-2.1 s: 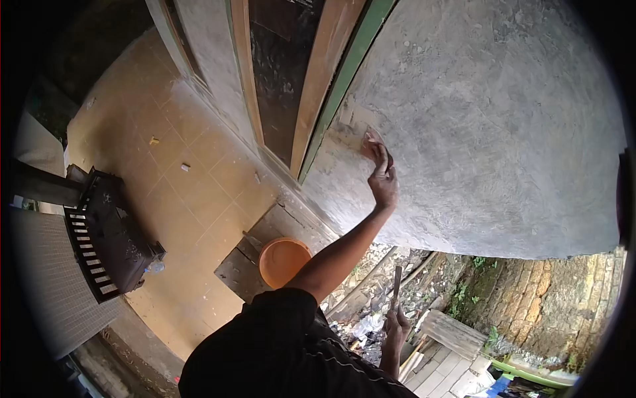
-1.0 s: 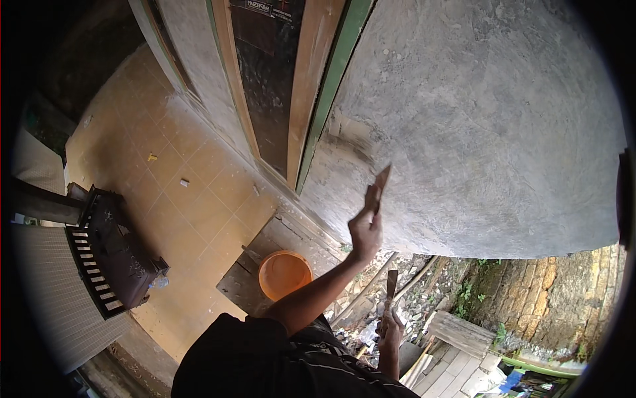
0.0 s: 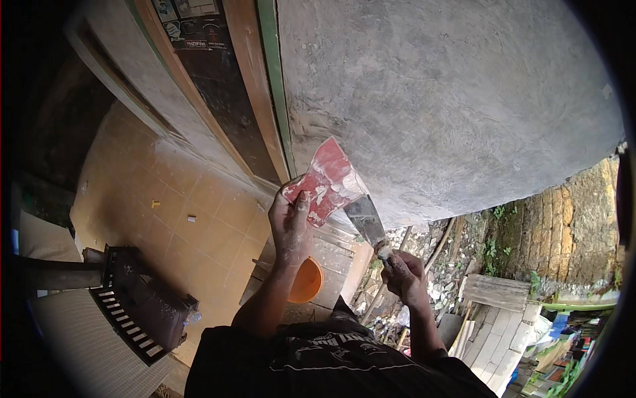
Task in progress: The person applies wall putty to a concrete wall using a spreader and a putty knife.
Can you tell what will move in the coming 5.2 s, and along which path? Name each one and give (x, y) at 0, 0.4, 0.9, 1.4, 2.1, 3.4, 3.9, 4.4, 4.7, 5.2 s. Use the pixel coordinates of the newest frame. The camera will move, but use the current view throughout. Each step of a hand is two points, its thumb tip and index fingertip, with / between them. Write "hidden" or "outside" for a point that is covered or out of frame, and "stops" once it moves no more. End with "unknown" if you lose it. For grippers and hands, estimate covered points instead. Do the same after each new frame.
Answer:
red plastic spreader: (326, 182) (312, 218) (281, 210) (292, 239) (296, 166) (430, 187) (298, 247) (225, 291) (224, 300) (222, 308)
metal putty knife: (375, 234) (361, 241) (352, 240) (343, 231) (396, 246) (413, 279) (322, 279) (298, 279) (298, 283) (297, 274)
left hand: (303, 193)/(305, 181) (281, 223)/(282, 207) (259, 222)/(259, 209) (269, 234)/(272, 223) (295, 175)/(294, 167) (436, 213)/(432, 188) (281, 253)/(281, 244) (217, 300)/(214, 292) (215, 309)/(211, 301) (213, 317)/(210, 309)
right hand: (395, 255)/(388, 269) (376, 249)/(371, 268) (380, 255)/(373, 275) (363, 255)/(355, 266) (399, 267)/(406, 252) (414, 292)/(411, 291) (334, 285)/(336, 285) (299, 277)/(299, 275) (300, 283)/(299, 280) (297, 270)/(303, 268)

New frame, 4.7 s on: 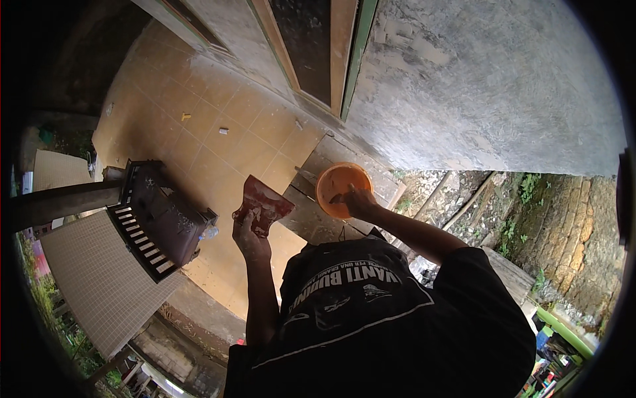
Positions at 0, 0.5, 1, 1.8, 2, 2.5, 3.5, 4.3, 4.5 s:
red plastic spreader: (262, 204) (258, 214) (283, 216) (298, 193) (312, 192) (303, 165) (307, 184) (329, 207) (317, 213)
metal putty knife: (341, 199) (343, 189) (367, 196) (392, 200) (383, 208) (379, 201) (397, 183) (384, 180) (382, 184)
left hand: (250, 213)/(247, 204) (246, 224)/(243, 214) (268, 218)/(270, 211) (277, 189)/(281, 178) (291, 187)/(295, 175) (288, 180)/(283, 154) (289, 188)/(294, 169) (313, 210)/(316, 192) (298, 208)/(303, 190)
right hand: (343, 199)/(343, 197) (344, 184)/(350, 184) (388, 198)/(381, 201) (403, 213)/(401, 206) (413, 210)/(400, 224) (408, 211)/(400, 230) (419, 206)/(409, 203) (405, 207)/(397, 217) (403, 208)/(408, 193)

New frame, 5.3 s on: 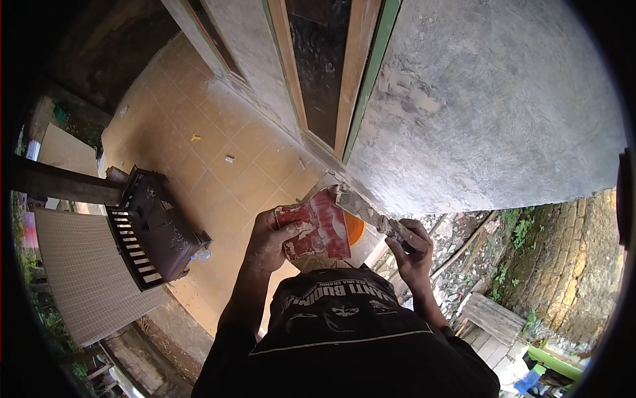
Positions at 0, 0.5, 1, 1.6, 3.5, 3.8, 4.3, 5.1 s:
red plastic spreader: (317, 226) (342, 167) (397, 84) (416, 95) (472, 195) (378, 157) (337, 205) (329, 204)
metal putty knife: (372, 216) (409, 220) (440, 244) (445, 250) (438, 270) (416, 213) (379, 195) (375, 198)
left hand: (300, 226)/(307, 212) (323, 162)/(328, 152) (411, 99)/(407, 87) (421, 120)/(418, 98) (460, 215)/(474, 197) (364, 160)/(367, 154) (323, 198)/(326, 192) (313, 201)/(320, 192)
right hand: (386, 241)/(392, 224) (418, 240)/(418, 231) (444, 262)/(436, 264) (448, 269)/(440, 272) (444, 270)/(438, 268) (426, 233)/(416, 231) (389, 212)/(381, 215) (388, 217)/(381, 225)

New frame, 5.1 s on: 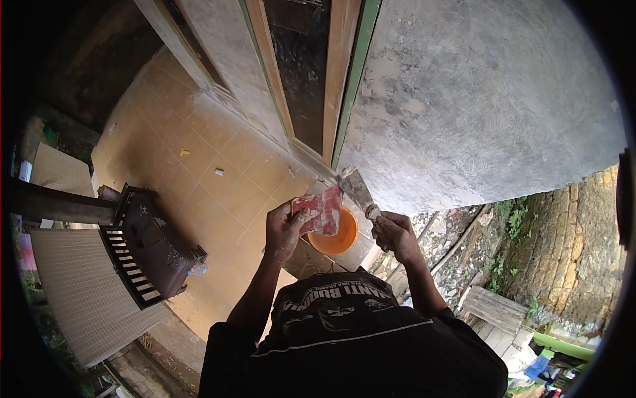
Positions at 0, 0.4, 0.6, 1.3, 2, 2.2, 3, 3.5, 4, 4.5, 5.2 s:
red plastic spreader: (320, 211) (314, 215) (319, 206) (356, 72) (423, 79) (384, 61) (451, 175) (289, 185) (249, 226) (243, 231) (243, 236)
metal putty knife: (366, 202) (368, 208) (383, 203) (432, 253) (431, 243) (429, 244) (423, 238) (341, 235) (335, 223) (326, 235) (321, 230)
left hand: (305, 209)/(310, 200) (297, 208)/(303, 200) (303, 200)/(308, 193) (365, 83)/(361, 75) (424, 104)/(419, 79) (411, 87)/(398, 64) (440, 198)/(454, 178) (274, 190)/(275, 176) (238, 234)/(235, 224) (231, 241)/(228, 231) (231, 246)/(227, 233)
right hand: (380, 219)/(373, 228) (379, 224)/(380, 213) (385, 224)/(388, 209) (426, 256)/(429, 251) (427, 262)/(428, 259) (425, 261)/(427, 257) (416, 242)/(414, 244) (353, 233)/(350, 232) (334, 234)/(335, 232) (338, 238)/(333, 236) (327, 230)/(325, 225)

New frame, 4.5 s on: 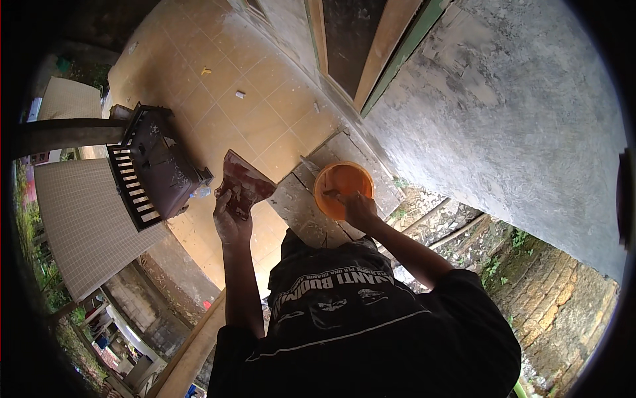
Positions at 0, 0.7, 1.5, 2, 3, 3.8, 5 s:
red plastic spreader: (243, 183) (242, 191) (232, 195) (237, 187) (229, 192) stops
metal putty knife: (337, 196) (333, 189) (335, 187) (341, 193) (346, 189) stops
left hand: (228, 194)/(227, 180) (226, 201)/(223, 185) (216, 205)/(215, 190) (219, 197)/(218, 186) (213, 201)/(211, 191) stops
right hand: (349, 203)/(345, 199) (339, 190)/(339, 185) (338, 197)/(338, 192) (342, 197)/(346, 192) (345, 193)/(349, 188) (347, 185)/(351, 186) (355, 194)/(353, 192)

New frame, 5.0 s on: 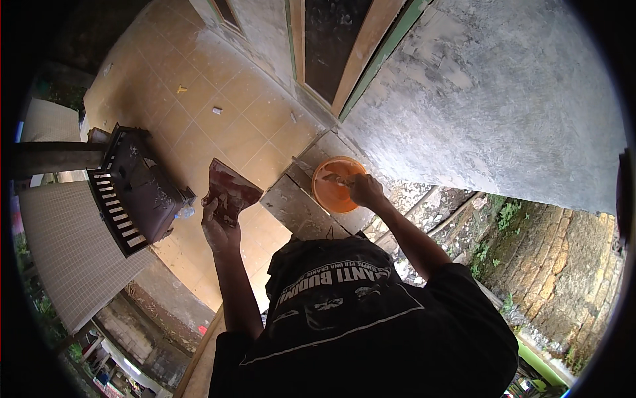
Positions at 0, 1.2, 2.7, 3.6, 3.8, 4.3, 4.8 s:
red plastic spreader: (231, 190) (216, 202) (216, 199) (220, 202) (220, 206) (217, 201) (224, 204)
metal putty knife: (339, 180) (336, 200) (331, 182) (340, 168) (339, 192) (331, 175) (337, 200)
left hand: (214, 203)/(211, 193) (201, 215)/(200, 201) (200, 214)/(199, 200) (203, 217)/(201, 208) (204, 219)/(201, 209) (202, 212)/(200, 202) (206, 216)/(204, 205)
right hand: (350, 188)/(347, 186) (339, 201)/(344, 195) (336, 180)/(341, 183) (345, 183)/(344, 182) (339, 191)/(341, 184) (333, 179)/(336, 179) (339, 197)/(343, 197)

